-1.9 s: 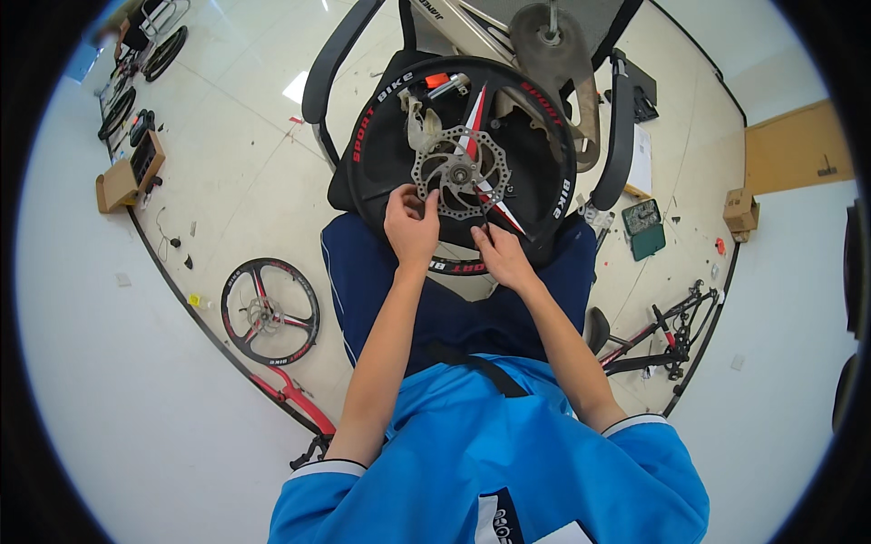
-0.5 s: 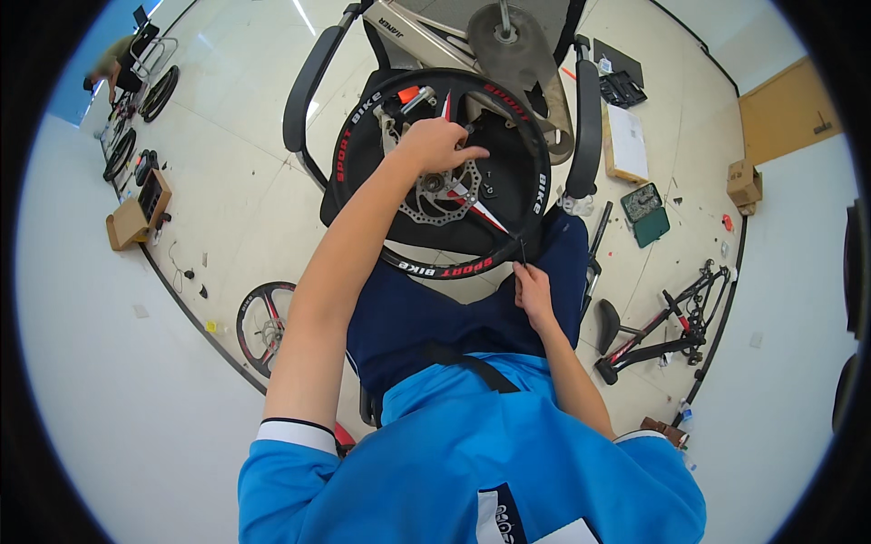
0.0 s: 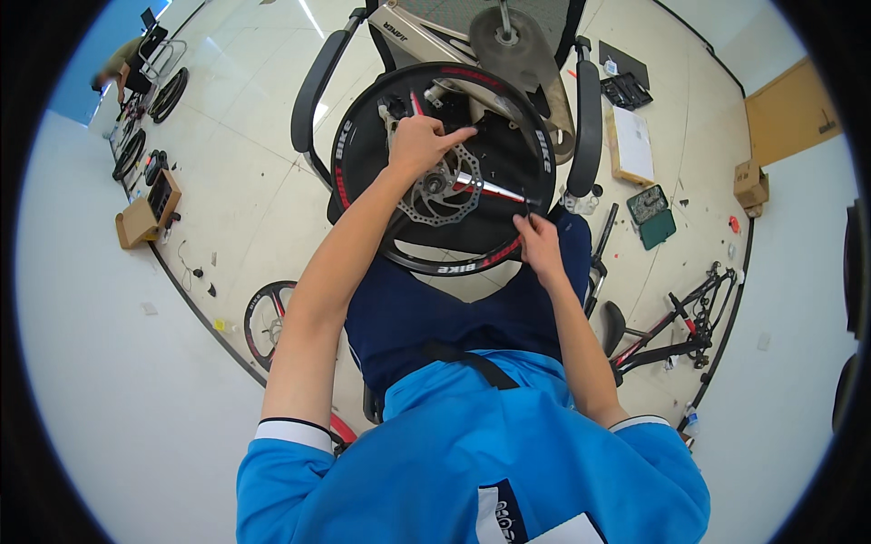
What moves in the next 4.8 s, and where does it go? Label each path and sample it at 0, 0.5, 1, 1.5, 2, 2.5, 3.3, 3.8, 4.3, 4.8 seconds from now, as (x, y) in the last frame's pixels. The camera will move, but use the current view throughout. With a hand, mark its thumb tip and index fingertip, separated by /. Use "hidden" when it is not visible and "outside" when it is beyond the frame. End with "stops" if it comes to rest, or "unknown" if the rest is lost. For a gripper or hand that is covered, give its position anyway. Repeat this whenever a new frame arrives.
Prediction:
black hex key: (525, 205) (503, 190) (508, 193) (515, 197) (479, 211) (497, 231) (484, 165) (477, 168) (459, 177) (455, 183)
small metal bolt: hidden hidden hidden hidden (466, 233) (442, 182) (445, 182) (448, 177) hidden hidden
left hand: (471, 136)/(438, 147) (441, 117)/(421, 140) (425, 124)/(409, 150) (417, 180)/(407, 184) (461, 237)/(457, 226) (445, 191)/(440, 183) stops
right hand: (515, 217)/(516, 236) (498, 199)/(505, 202) (491, 194)/(500, 196) (499, 205)/(499, 217) (475, 219)/(474, 239) (494, 241)/(490, 257) (478, 179)/(467, 188) (456, 176)/(456, 173) (447, 185)/(449, 178) (447, 190)/(445, 182)

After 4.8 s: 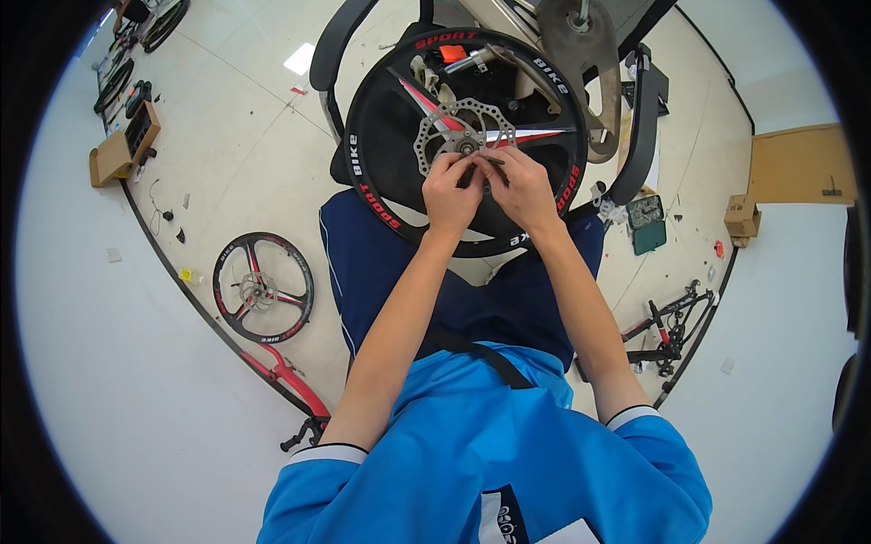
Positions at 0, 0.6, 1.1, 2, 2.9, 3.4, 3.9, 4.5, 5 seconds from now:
black hex key: (494, 159) (480, 162) (482, 162) (484, 163) (496, 162) (502, 164) (498, 163) (505, 189) (493, 159)

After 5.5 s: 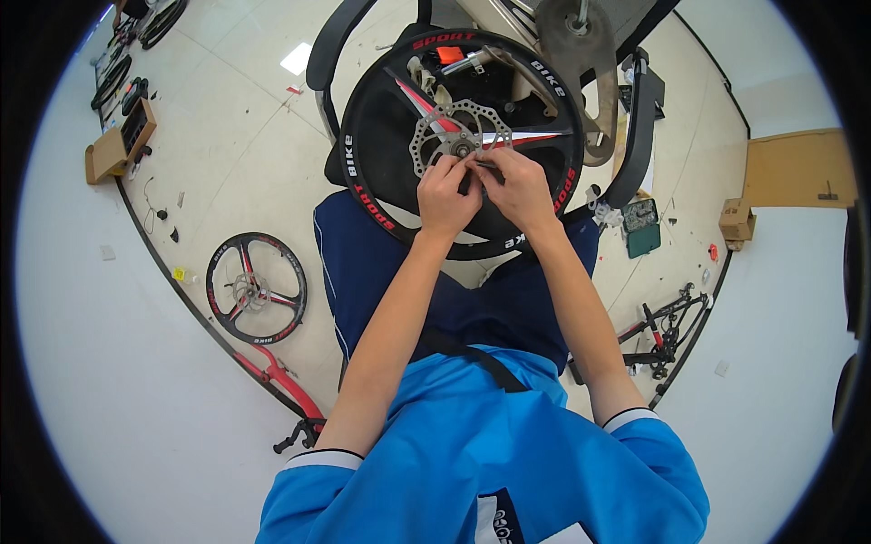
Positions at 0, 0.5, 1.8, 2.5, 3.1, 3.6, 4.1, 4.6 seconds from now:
black hex key: (486, 165) (496, 158) (488, 158) (483, 162) (495, 166) (492, 170) (515, 149) (521, 166)
right hand: (477, 167)/(481, 157) (476, 164)/(481, 156) (478, 167)/(482, 154) (482, 172)/(478, 159) (484, 167)/(486, 154) (485, 167)/(483, 156) (508, 157)/(513, 150) (505, 175)/(507, 169)

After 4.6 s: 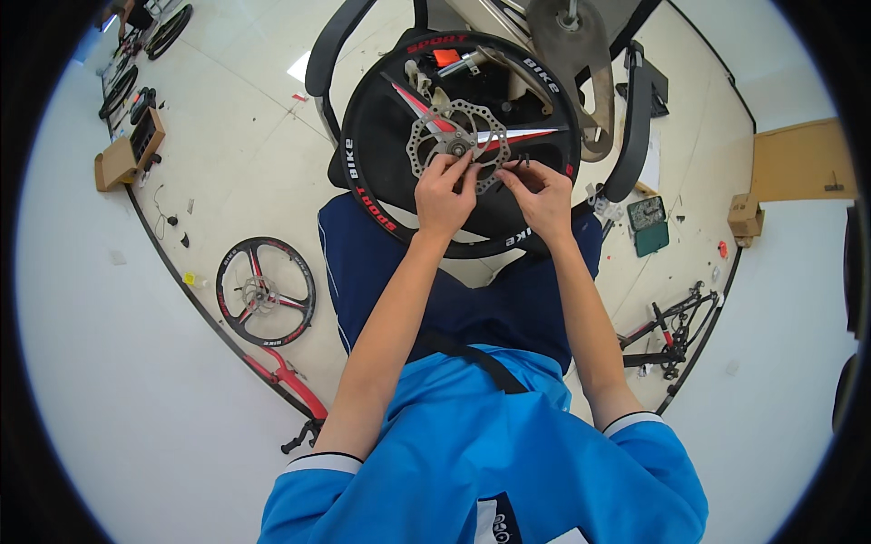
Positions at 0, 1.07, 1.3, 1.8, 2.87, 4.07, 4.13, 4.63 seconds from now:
black hex key: (517, 163) (524, 205) (522, 206) (518, 167) (511, 151) (473, 147) (472, 147) (469, 161)
right hand: (502, 173)/(504, 167) (507, 214)/(509, 211) (508, 215)/(509, 212) (502, 175)/(503, 173) (500, 159)/(500, 153) (468, 160)/(465, 148) (467, 160)/(464, 148) (465, 165)/(464, 157)

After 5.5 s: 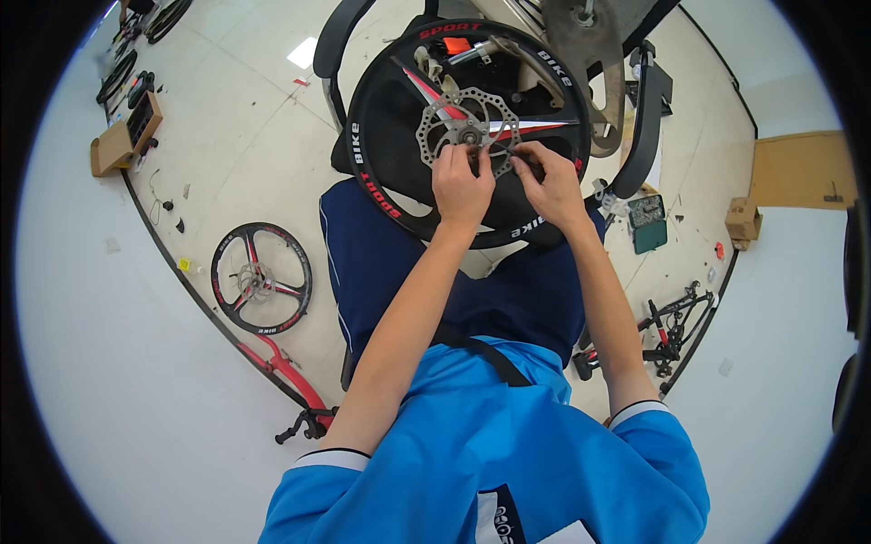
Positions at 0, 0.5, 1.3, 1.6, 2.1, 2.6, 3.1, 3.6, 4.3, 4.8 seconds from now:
black hex key: (506, 151) (507, 152) (516, 166) (511, 179) (517, 172) (500, 170) (514, 164) (526, 160) hidden hidden
left hand: (483, 150)/(473, 149) (484, 148)/(474, 151) (473, 155)/(468, 148) (478, 148)/(468, 155) (467, 148)/(467, 156) (478, 168)/(476, 166) (474, 170)/(475, 169) (426, 177)/(431, 179) (456, 184)/(442, 174) (456, 189)/(441, 177)
right hand: (514, 162)/(517, 150) (514, 162)/(517, 151) (518, 177)/(521, 168) (511, 187)/(513, 179) (521, 185)/(523, 178) (492, 172)/(491, 172) (505, 169)/(505, 168) (518, 172)/(515, 175) (522, 126)/(499, 151) (522, 129)/(497, 155)

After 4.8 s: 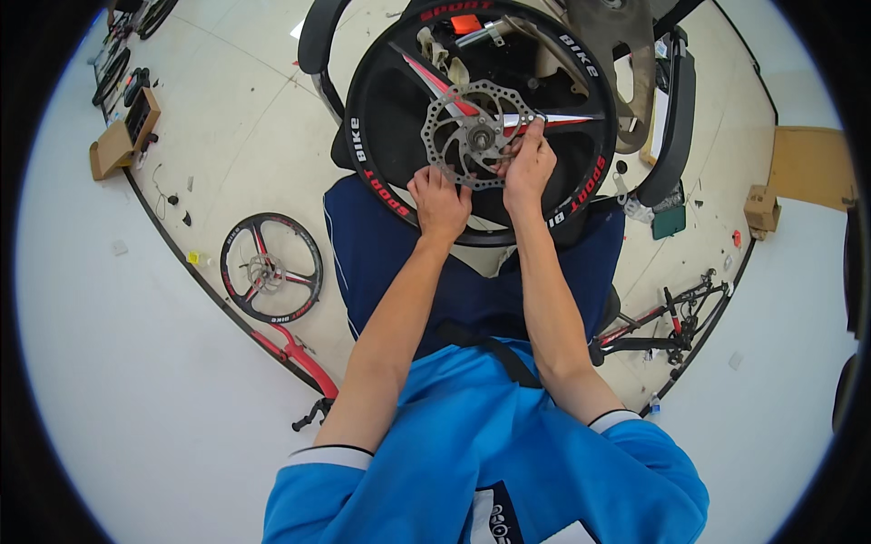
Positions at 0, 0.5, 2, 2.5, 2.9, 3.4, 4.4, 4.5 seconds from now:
black hex key: hidden hidden (509, 206) hidden hidden hidden (531, 208) (531, 209)
small metal bolt: hidden hidden (489, 202) (477, 149) stops
left hand: (469, 181)/(452, 169) (450, 178)/(437, 165) (487, 211)/(482, 200) (477, 156)/(475, 146) (473, 153)/(472, 144) (476, 156)/(479, 146) stops
right hand: (540, 121)/(512, 148) (565, 140)/(539, 139) (500, 199)/(504, 216) (517, 215)/(502, 219) (520, 215)/(506, 221) (519, 219)/(507, 225) (525, 180)/(517, 195) (525, 181)/(516, 196)

